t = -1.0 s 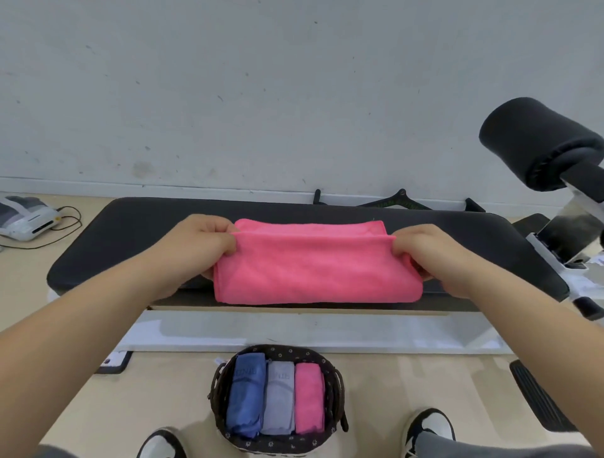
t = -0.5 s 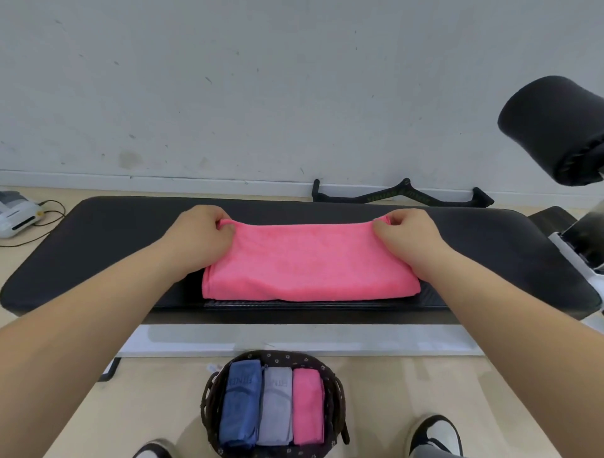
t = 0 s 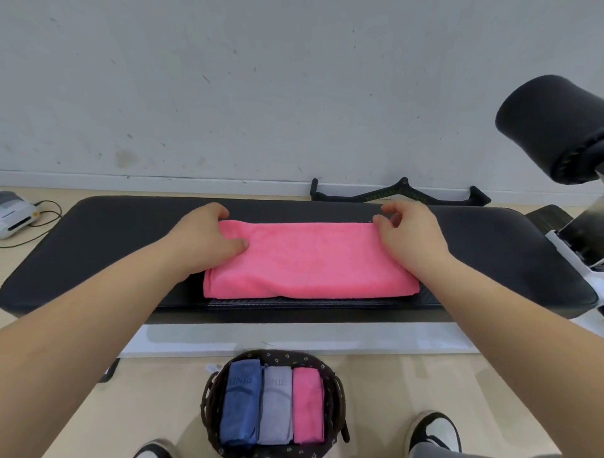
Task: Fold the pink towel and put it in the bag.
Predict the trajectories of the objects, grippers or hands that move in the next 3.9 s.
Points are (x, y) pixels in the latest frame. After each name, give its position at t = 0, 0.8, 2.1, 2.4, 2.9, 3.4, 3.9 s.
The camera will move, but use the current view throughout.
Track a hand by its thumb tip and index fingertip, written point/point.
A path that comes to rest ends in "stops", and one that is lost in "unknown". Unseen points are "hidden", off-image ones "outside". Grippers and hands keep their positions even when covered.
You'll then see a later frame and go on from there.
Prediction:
pink towel: (311, 261) (290, 251) (319, 255) (317, 259) (325, 260) (305, 389) (274, 401)
left hand: (245, 241)/(228, 217) (235, 208)/(230, 219) (302, 232)/(289, 232) (333, 231)/(316, 224) (353, 258)/(309, 228) (312, 393)/(331, 369) (281, 402)/(276, 376)
right hand: (379, 214)/(381, 208) (316, 259)/(326, 234) (330, 264)/(333, 231) (304, 282)/(317, 242) (365, 262)/(349, 250) (316, 371)/(316, 385) (271, 418)/(273, 406)

